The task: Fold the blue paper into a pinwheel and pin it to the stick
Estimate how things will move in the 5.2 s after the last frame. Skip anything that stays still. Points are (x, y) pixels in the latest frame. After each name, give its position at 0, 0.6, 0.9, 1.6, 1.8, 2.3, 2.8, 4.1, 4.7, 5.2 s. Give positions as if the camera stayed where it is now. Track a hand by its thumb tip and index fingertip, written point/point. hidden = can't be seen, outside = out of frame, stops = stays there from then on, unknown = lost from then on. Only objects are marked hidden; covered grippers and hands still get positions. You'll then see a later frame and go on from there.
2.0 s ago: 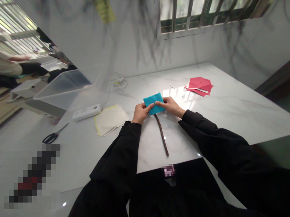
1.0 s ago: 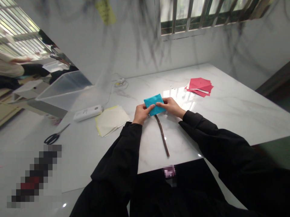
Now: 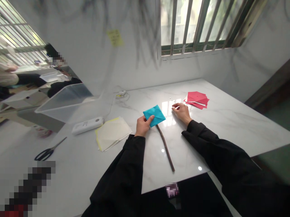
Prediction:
small metal pin: hidden (174, 101) (174, 103) (171, 107) (171, 107) (160, 118) (158, 119) (159, 118) hidden hidden
left hand: (155, 115)/(154, 117) (157, 116)/(155, 118) (156, 116)/(154, 119) (157, 117)/(155, 118) (156, 117)/(153, 119) (157, 117)/(155, 119) (159, 118)/(157, 121) stops
right hand: (173, 108)/(172, 107) (175, 101)/(174, 101) (173, 103)/(175, 104) (170, 106)/(172, 105) (170, 106)/(171, 106) (160, 120)/(160, 120) (159, 120)/(159, 120) (159, 119)/(160, 119) (159, 118)/(161, 104) (159, 118)/(161, 107)

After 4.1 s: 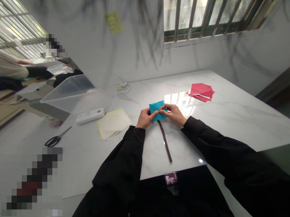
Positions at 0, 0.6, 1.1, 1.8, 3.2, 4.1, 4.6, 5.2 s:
folded blue paper: (158, 110) (158, 109) (158, 110) (159, 110) (169, 100) (170, 102) (171, 106) (172, 108)
brown wooden stick: (165, 140) (165, 140) (165, 140) (165, 140) (151, 136) (152, 133) (153, 137) (151, 139)
left hand: (161, 111)/(159, 111) (160, 110)/(158, 111) (161, 110)/(158, 111) (160, 110)/(158, 110) (154, 112)/(153, 106) (158, 105)/(157, 102) (162, 108)/(163, 103) (165, 113)/(167, 107)
right hand: (159, 111)/(160, 111) (159, 110)/(161, 96) (158, 110)/(161, 99) (159, 109)/(160, 107) (169, 100)/(168, 100) (170, 102)/(167, 102) (170, 107)/(170, 105) (170, 109)/(171, 106)

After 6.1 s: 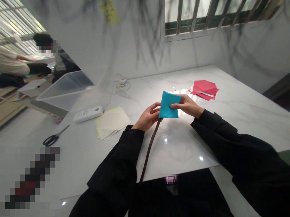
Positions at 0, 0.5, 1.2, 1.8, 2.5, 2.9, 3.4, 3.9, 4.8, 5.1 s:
folded blue paper: (169, 105) (167, 105) (166, 107) (167, 102) (166, 99) (153, 93) (154, 94) (157, 95) stops
brown wooden stick: (150, 143) (156, 145) (172, 147) (162, 141) (156, 135) (158, 126) (157, 128) (155, 129) (152, 128) (152, 127)
small metal pin: hidden hidden hidden hidden (166, 99) (154, 93) (155, 93) (157, 95) stops
left hand: (164, 112)/(165, 106) (165, 115)/(162, 106) (167, 114)/(165, 113) (166, 113)/(164, 108) (163, 112)/(161, 107) (156, 105)/(152, 103) (157, 107)/(153, 103) stops
right hand: (170, 108)/(169, 103) (167, 106)/(165, 101) (165, 107)/(164, 105) (167, 103)/(166, 100) (169, 99)/(168, 96) (165, 106)/(165, 97) (167, 104)/(165, 98) (172, 106)/(168, 98) (171, 107)/(167, 101) (169, 110)/(165, 112)

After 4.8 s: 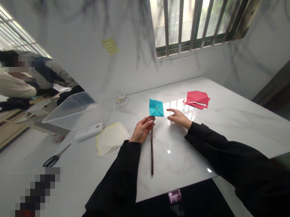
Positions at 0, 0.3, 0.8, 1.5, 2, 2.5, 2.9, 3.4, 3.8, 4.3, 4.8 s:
right hand: (169, 118)/(165, 113) (166, 122)/(163, 124) (166, 119)/(164, 121) (167, 119)/(165, 114) (167, 118)/(164, 114) (165, 119)/(164, 112) (165, 120)/(162, 119) (167, 122)/(163, 120) (168, 121)/(167, 124) (164, 126)/(163, 127) (164, 124)/(163, 125)

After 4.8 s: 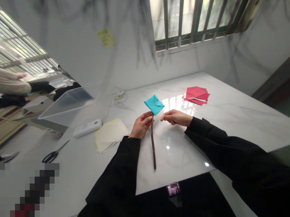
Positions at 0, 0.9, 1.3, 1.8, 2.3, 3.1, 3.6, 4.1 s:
folded blue paper: (155, 105) (144, 102) (147, 105) (145, 110) (148, 114) (150, 113) (153, 109) (156, 113)
brown wooden stick: (152, 137) (156, 131) (163, 133) (163, 138) (167, 148) (167, 142) (164, 141) (166, 146)
small metal pin: (155, 104) (144, 102) (147, 105) (145, 110) (148, 114) (150, 113) (153, 109) (155, 112)
left hand: (153, 117)/(152, 113) (149, 115)/(146, 110) (153, 118)/(149, 110) (143, 111)/(143, 112) (146, 113)/(146, 115) (150, 110)/(150, 108) (153, 108)/(151, 110) (147, 112)/(152, 114)
right hand: (163, 120)/(161, 121) (160, 120)/(159, 123) (153, 121)/(154, 127) (153, 130)/(155, 134) (155, 134)/(155, 137) (155, 116)/(157, 115) (157, 114)/(159, 114) (161, 115)/(162, 116)

